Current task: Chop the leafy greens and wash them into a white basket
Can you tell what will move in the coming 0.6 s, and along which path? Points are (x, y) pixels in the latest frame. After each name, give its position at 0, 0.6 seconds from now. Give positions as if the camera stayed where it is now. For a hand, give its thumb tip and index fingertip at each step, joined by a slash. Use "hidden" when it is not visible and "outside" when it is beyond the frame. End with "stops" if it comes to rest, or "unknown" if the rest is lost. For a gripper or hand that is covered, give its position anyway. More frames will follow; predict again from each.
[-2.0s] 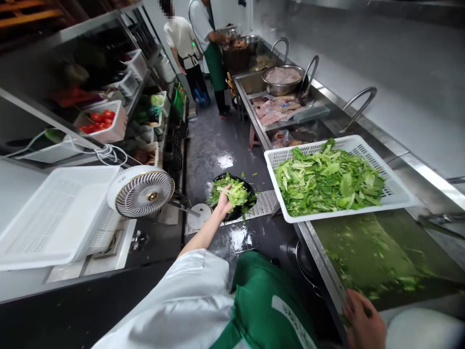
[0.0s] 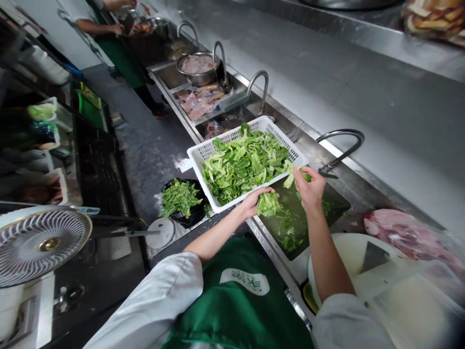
handful of leafy green scraps: (269, 204) (187, 210)
left hand: (271, 190)/(273, 192) (181, 206)/(180, 200)

